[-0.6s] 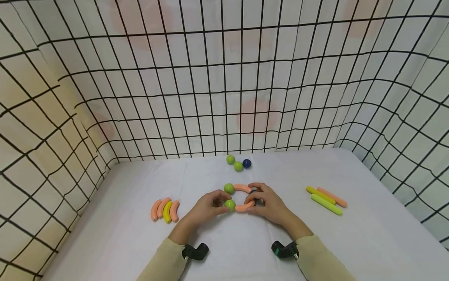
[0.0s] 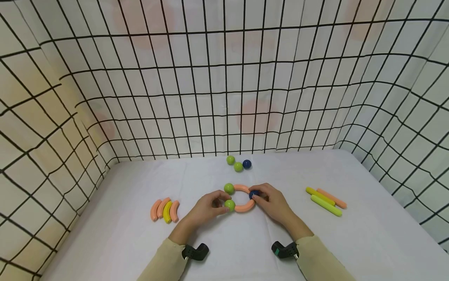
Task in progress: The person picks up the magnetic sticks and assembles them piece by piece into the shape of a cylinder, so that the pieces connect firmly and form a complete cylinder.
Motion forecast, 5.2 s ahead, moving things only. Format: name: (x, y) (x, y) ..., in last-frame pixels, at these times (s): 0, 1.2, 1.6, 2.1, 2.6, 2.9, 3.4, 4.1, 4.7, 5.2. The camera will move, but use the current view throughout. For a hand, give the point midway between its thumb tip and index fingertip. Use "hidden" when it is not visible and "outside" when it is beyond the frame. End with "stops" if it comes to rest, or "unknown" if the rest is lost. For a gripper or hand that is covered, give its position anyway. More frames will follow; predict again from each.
left hand: (233, 204) (234, 203) (234, 204) (233, 202) (211, 188) (190, 186) (170, 186) (161, 197) (161, 203) (162, 204)

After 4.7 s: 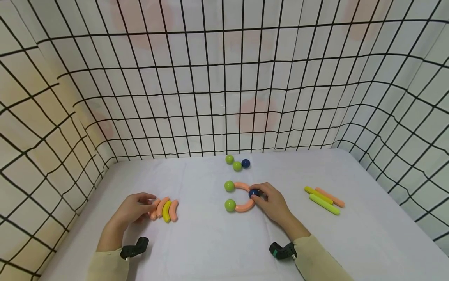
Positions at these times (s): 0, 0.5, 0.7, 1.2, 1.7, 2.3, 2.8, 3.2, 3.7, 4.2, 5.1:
curved pink magnetic stick: (154, 210) (153, 209) (152, 209) (151, 206) (150, 202) (161, 197) (174, 196) (190, 197) (206, 196) (214, 197) (220, 197)
left hand: (161, 203) (161, 203) (161, 203) (159, 199) (159, 194) (168, 189) (180, 190) (197, 191) (213, 190) (219, 191) (225, 190)

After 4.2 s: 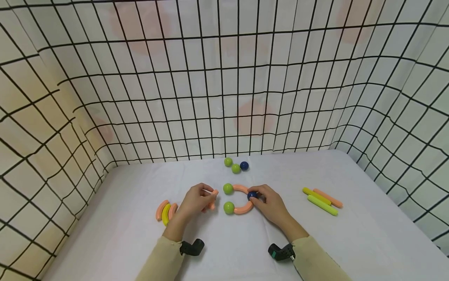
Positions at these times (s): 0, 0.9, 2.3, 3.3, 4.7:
curved pink magnetic stick: (212, 199) (218, 199) (221, 199) (223, 200) (225, 191)
left hand: (218, 194) (224, 192) (226, 194) stops

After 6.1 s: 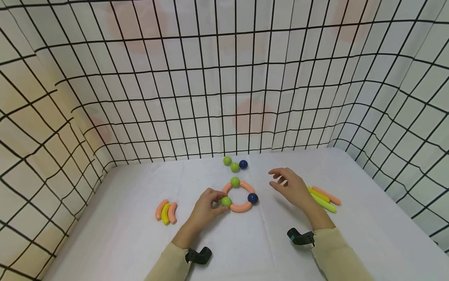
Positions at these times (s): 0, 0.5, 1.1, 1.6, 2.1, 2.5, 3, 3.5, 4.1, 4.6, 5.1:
straight pink magnetic stick: (327, 195) (327, 195) (327, 195) (322, 192) (322, 192) (322, 191) (323, 191) (325, 184) (316, 179) (297, 179) (277, 172)
right hand: (272, 178) (297, 170) (316, 175) (319, 184) (319, 185) (318, 184) (319, 184) (321, 177) (314, 169) (297, 170) (279, 165)

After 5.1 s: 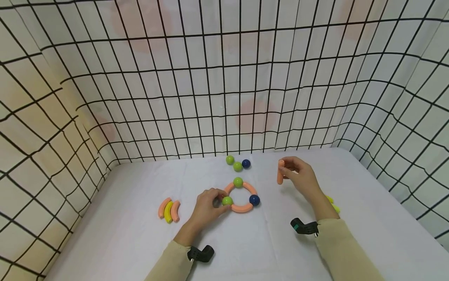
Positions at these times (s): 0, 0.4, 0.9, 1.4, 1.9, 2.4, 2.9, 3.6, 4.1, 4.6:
straight pink magnetic stick: (281, 172) (267, 169) (249, 169) (240, 168) stops
right hand: (282, 164) (268, 162) (251, 162) (242, 161) (240, 162) (240, 162) (240, 161) (251, 165) (266, 167) (281, 167)

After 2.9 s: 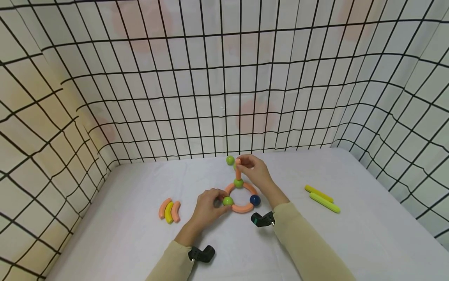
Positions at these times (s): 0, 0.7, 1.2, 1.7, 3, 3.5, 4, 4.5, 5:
right hand: (240, 162) (251, 165) (266, 168) (282, 167) (309, 176) (314, 183) stops

